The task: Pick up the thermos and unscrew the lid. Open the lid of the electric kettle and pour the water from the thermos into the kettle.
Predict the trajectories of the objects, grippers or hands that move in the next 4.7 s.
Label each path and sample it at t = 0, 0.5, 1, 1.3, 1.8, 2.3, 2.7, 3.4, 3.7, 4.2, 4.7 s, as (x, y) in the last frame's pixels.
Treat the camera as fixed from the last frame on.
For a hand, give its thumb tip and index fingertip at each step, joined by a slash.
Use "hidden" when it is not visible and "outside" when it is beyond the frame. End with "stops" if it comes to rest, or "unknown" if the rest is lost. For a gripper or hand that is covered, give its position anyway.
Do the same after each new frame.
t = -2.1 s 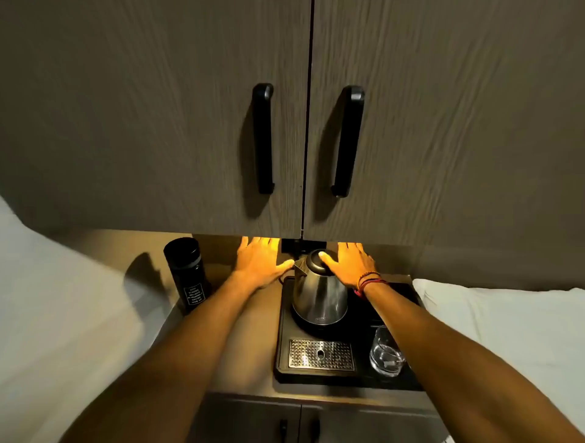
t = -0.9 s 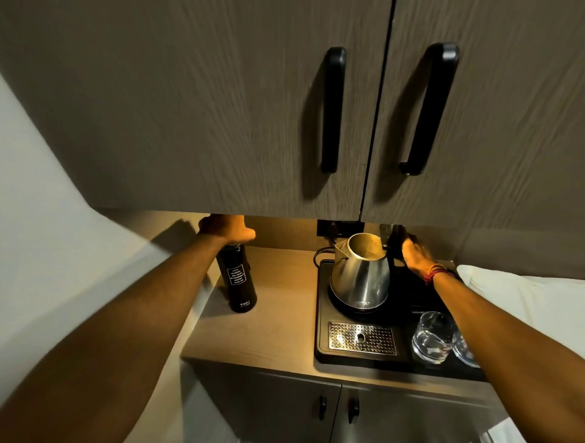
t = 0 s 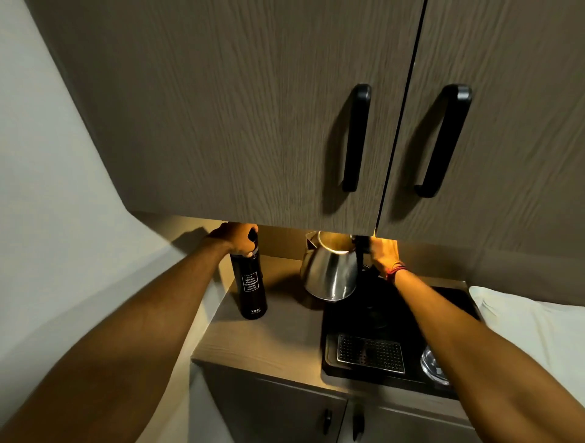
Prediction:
black thermos with white label: (250, 281) (249, 281) (249, 279) (247, 280) (247, 280) (246, 280) (246, 280) (246, 280) (244, 280) (233, 278) (233, 295)
round black thermos lid: (247, 237) (245, 239) (247, 238) (245, 238) (243, 236) (241, 235) (237, 323) (237, 337) stops
steel electric kettle with hinged black lid: (329, 269) (297, 291) (291, 295) stops
left hand: (250, 254)/(251, 236) (245, 257)/(243, 231) (254, 251)/(240, 233) (254, 253)/(241, 235) (259, 248)/(241, 227) (258, 244)/(241, 223) (248, 335)/(234, 308) (259, 267)/(234, 248) (258, 268)/(239, 254) (256, 261)/(236, 241) (266, 276)/(252, 256)
right hand: (365, 243)/(364, 249) (322, 251)/(321, 262) (312, 251)/(319, 271) (311, 256)/(310, 266) (315, 267)/(310, 255) (313, 267)/(308, 257) (313, 268)/(309, 258) (315, 269)/(308, 262) (316, 270)/(308, 263) (313, 269)/(307, 254) (309, 273)/(306, 250)

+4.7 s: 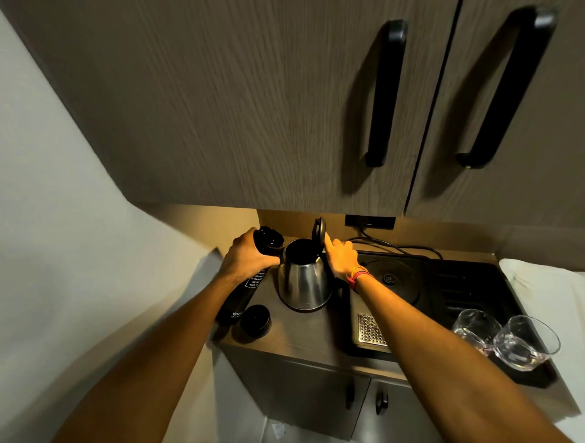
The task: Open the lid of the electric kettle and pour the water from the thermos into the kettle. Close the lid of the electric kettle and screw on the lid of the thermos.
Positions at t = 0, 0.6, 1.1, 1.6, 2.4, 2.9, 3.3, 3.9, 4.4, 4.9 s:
black thermos with white label: (249, 280) (251, 286) (250, 288) (250, 287) (251, 279) (246, 260) (248, 269) stops
round black thermos lid: (255, 321) (255, 321) (255, 321) (255, 321) (255, 321) (255, 321) (255, 321) (260, 320) (257, 222) (241, 226)
left hand: (282, 260)/(265, 239) (286, 272)/(277, 249) (287, 280)/(280, 257) (287, 280)/(277, 258) (289, 261)/(276, 237) (260, 244)/(235, 233) (263, 254)/(240, 244) (271, 319)/(252, 305) (273, 234)/(247, 211) (241, 240)/(245, 218)
right hand: (327, 255)/(323, 231) (322, 255)/(322, 232) (324, 256)/(322, 232) (324, 256)/(322, 232) (324, 257)/(322, 233) (322, 255)/(323, 232) (311, 241)/(332, 244) (285, 246)/(307, 231) (285, 253)/(292, 238) (285, 254)/(291, 236)

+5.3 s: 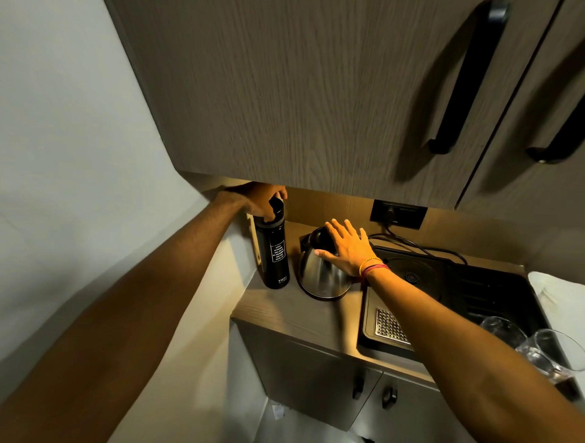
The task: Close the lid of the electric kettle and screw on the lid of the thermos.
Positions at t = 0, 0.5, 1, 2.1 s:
steel electric kettle with hinged black lid: (324, 267) (326, 267) (337, 257) (426, 267)
left hand: (270, 219)/(279, 199) (325, 275)/(325, 228) (342, 262)/(334, 223) (436, 274)/(419, 234)
right hand: (317, 250)/(330, 224) (343, 256)/(357, 250) (364, 240)/(372, 235) (461, 251)/(467, 244)

